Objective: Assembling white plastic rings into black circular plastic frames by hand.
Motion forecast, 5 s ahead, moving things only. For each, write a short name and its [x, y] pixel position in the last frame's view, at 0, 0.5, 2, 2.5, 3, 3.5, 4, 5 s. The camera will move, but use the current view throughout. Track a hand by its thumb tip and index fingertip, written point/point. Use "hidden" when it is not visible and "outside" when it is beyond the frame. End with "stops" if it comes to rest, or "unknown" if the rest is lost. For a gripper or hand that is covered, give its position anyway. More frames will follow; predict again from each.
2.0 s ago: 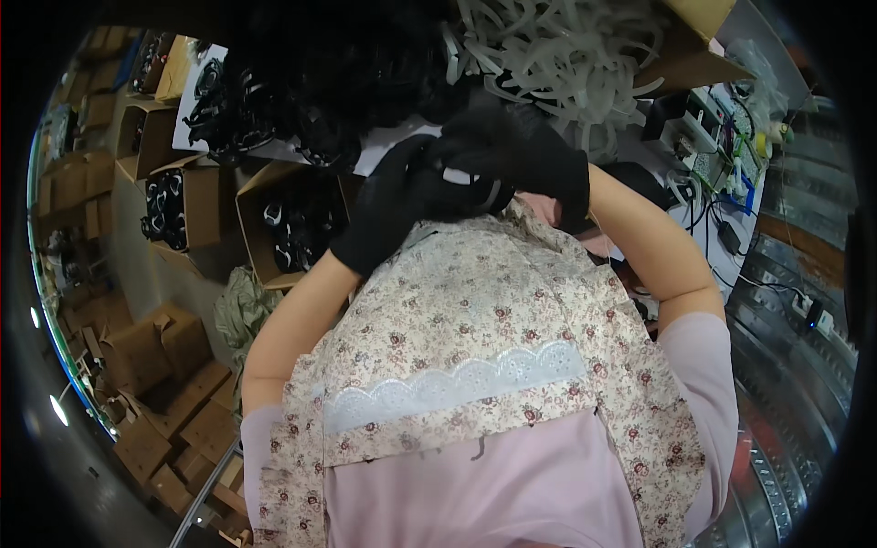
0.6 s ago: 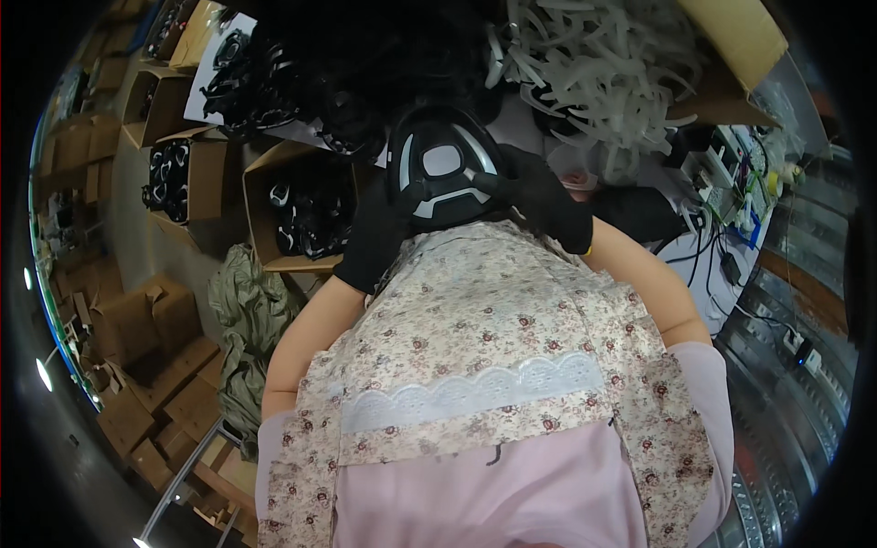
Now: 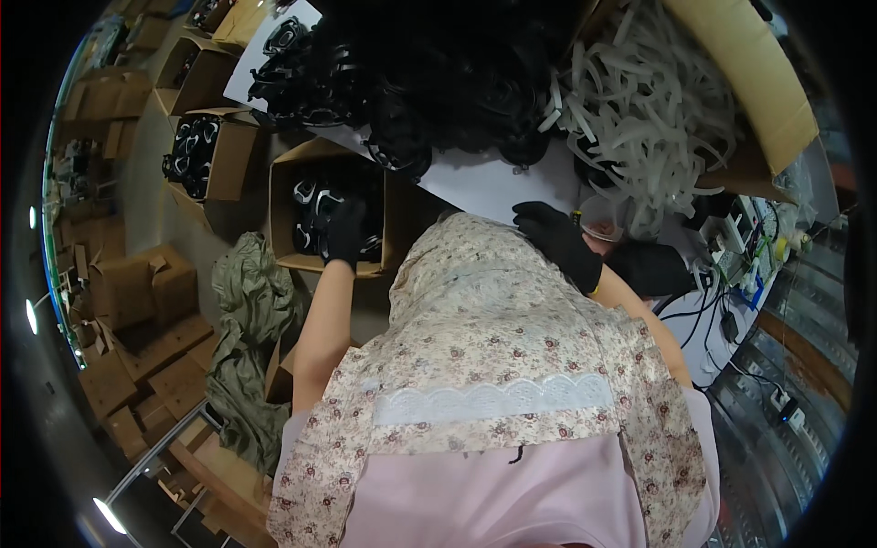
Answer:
black plastic frame: hidden hidden [519, 189] [556, 189] [570, 208] [567, 225] stops
white plastic insert: hidden hidden [695, 156] [585, 176] [576, 190] [568, 212] stops
left hand: [360, 205]/[351, 198] [374, 135]/[377, 131] [505, 160]/[510, 145] [522, 142]/[547, 140] [544, 176]/[554, 154] [553, 197]/[554, 164] [546, 231]/[560, 195] [552, 216]/[558, 190]
right hand: [521, 225]/[516, 212] [523, 228]/[520, 216] [693, 174]/[698, 171] [622, 189]/[617, 167] [595, 185]/[612, 156] [596, 199]/[592, 171] stops

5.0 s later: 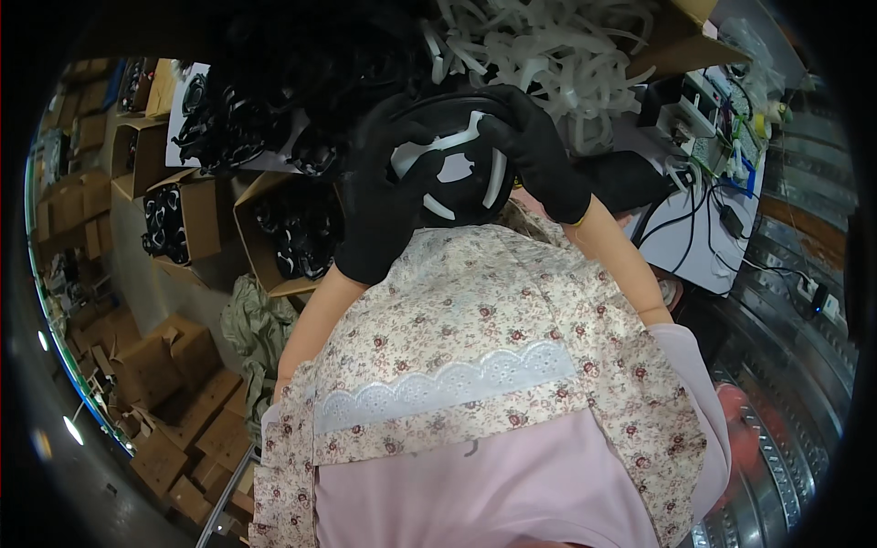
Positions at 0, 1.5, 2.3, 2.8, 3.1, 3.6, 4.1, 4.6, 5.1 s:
black plastic frame: [454, 163] [451, 180] [426, 145] [435, 180] [434, 132] [453, 176] [439, 180] [439, 164] [273, 227]
white plastic insert: [448, 151] [447, 168] [445, 139] [454, 190] [440, 151] [461, 187] [451, 192] [445, 187] [271, 226]
left hand: [434, 159]/[426, 131] [440, 155]/[414, 116] [409, 140]/[399, 108] [413, 170]/[423, 134] [402, 144]/[402, 123] [433, 178]/[423, 150] [411, 195]/[405, 168] [409, 177]/[408, 155] [317, 216]/[293, 205]
right hand: [476, 125]/[473, 98] [475, 139]/[473, 122] [485, 110]/[500, 65] [449, 164]/[446, 142] [469, 117]/[463, 97] [450, 160]/[432, 132] [442, 171]/[422, 142] [425, 143]/[414, 124] [459, 161]/[453, 145]

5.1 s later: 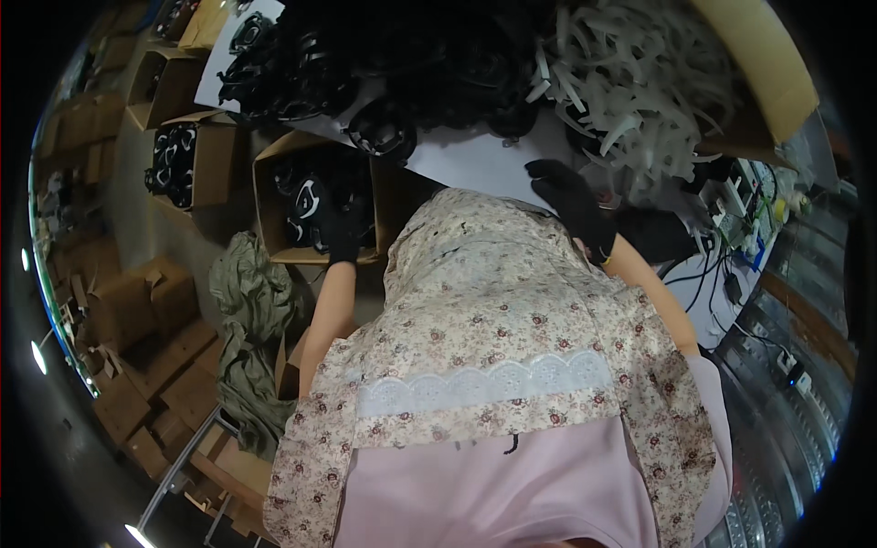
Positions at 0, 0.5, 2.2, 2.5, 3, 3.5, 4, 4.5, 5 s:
black plastic frame: [381, 132] [388, 172] [561, 199] [561, 201] [563, 209] [569, 211] [568, 212] [572, 220] [578, 232]
white plastic insert: hidden hidden [576, 169] [566, 175] [554, 190] [558, 189] [561, 195] [566, 201] [572, 214]
left hand: [361, 199]/[336, 182] [402, 188]/[398, 177] [523, 163]/[531, 139] [509, 141]/[525, 132] [530, 195]/[530, 139] [533, 192]/[534, 137] [548, 206]/[539, 145] [567, 208]/[548, 163] [570, 224]/[558, 176]
right hand: [533, 186]/[529, 168] [526, 200]/[527, 180] [617, 190]/[623, 145] [598, 190]/[606, 163] [575, 190]/[582, 174] [576, 188]/[581, 176] [591, 180]/[580, 147] [591, 205]/[584, 156] [599, 205]/[588, 170]

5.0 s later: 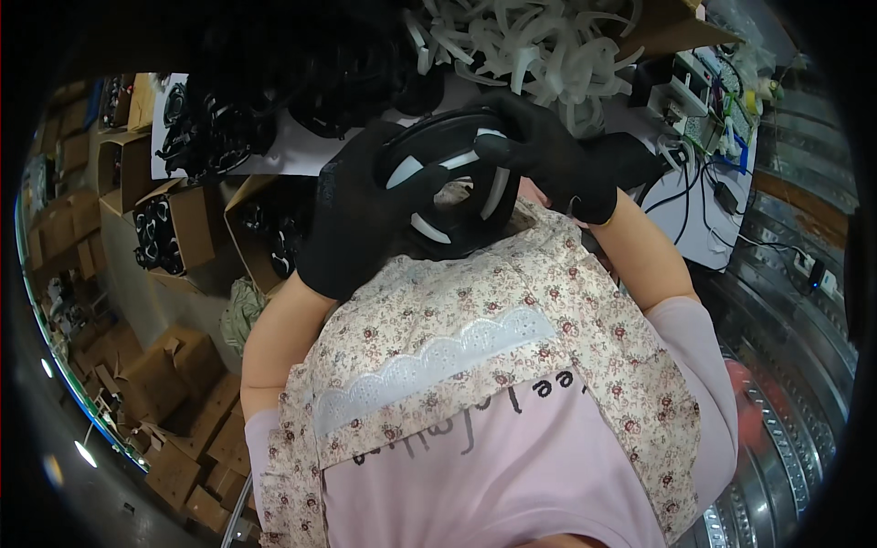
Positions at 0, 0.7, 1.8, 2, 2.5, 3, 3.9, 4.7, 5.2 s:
black plastic frame: [452, 185] [434, 147] [433, 155] [432, 162] [310, 207] hidden hidden hidden hidden
white plastic insert: [449, 169] [437, 146] [444, 170] [443, 177] [323, 214] hidden hidden hidden hidden
black plastic frame: hidden hidden hidden hidden hidden hidden [389, 133] [420, 123] [432, 116]
white plastic insert: hidden hidden hidden hidden hidden hidden hidden [604, 85] [431, 101]
left hand: [443, 179]/[422, 136] [432, 148]/[420, 97] [407, 163]/[402, 133] [402, 164]/[393, 147] [286, 223]/[288, 210] [263, 108]/[271, 103] [349, 116]/[365, 99] [375, 101]/[391, 83] [356, 97]/[393, 80]
right hand: [477, 147]/[460, 117] [449, 124]/[443, 40] [436, 140]/[414, 100] [432, 147]/[413, 118] [414, 109]/[403, 72] [440, 152]/[431, 146] [548, 79]/[564, 69] [628, 51]/[629, 32] [486, 80]/[480, 73]

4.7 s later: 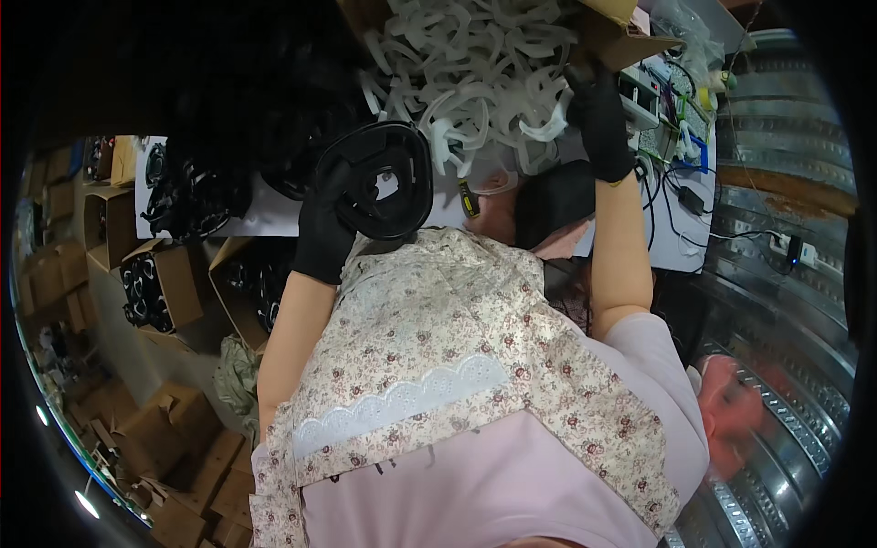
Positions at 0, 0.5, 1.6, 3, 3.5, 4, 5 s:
black plastic frame: [381, 182] [379, 182] [381, 206] [352, 222] [349, 225] [343, 225] [243, 287]
white plastic insert: [551, 121] [373, 171] [380, 200] [362, 232] [363, 235] [356, 242] [243, 288]
left hand: [339, 166]/[353, 146] [321, 163]/[354, 143] [349, 181]/[358, 162] [349, 202]/[352, 174] [351, 218]/[346, 185] [344, 208]/[342, 182] [268, 280]/[252, 275]
right hand: [571, 83]/[571, 63] [434, 138]/[430, 131] [407, 162]/[405, 145] [383, 191]/[383, 170] [373, 199]/[357, 167] [358, 184]/[353, 156] [392, 202]/[382, 193]

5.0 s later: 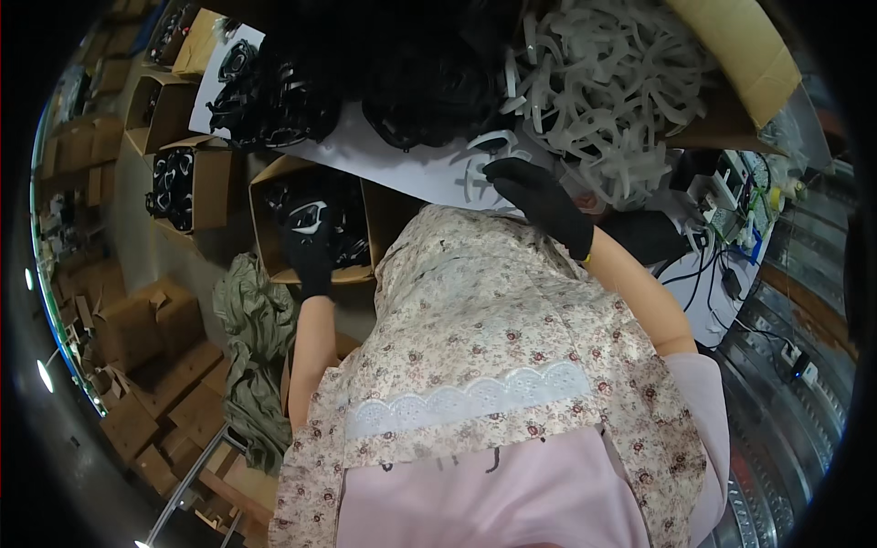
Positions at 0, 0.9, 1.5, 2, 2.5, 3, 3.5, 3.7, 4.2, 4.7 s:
black plastic frame: [307, 216] [320, 251] stops
white plastic insert: [307, 218] [320, 253] stops
black plastic frame: hidden [440, 129] [525, 156] [525, 135] [537, 147] [505, 186] [508, 197] [509, 195] [509, 192] [504, 199]
white plastic insert: hidden hidden [650, 86] [655, 76] [536, 119] [504, 182] [500, 201] [508, 190] stops
left hand: [328, 216]/[310, 206] [382, 129]/[400, 113] [484, 201]/[508, 194] [479, 185]/[511, 172] [494, 201]/[519, 193] [484, 166]/[473, 123] [474, 162]/[479, 144] [470, 162]/[478, 144] [489, 180]/[477, 141] [494, 179]/[477, 154]
right hand: [497, 186]/[487, 173] [537, 115]/[551, 112] [650, 130]/[656, 120] [653, 116]/[660, 106] [576, 147]/[553, 134] [531, 213]/[534, 172] [521, 197]/[531, 163] [528, 188]/[536, 161] [526, 187]/[529, 169] [532, 164]/[531, 140]

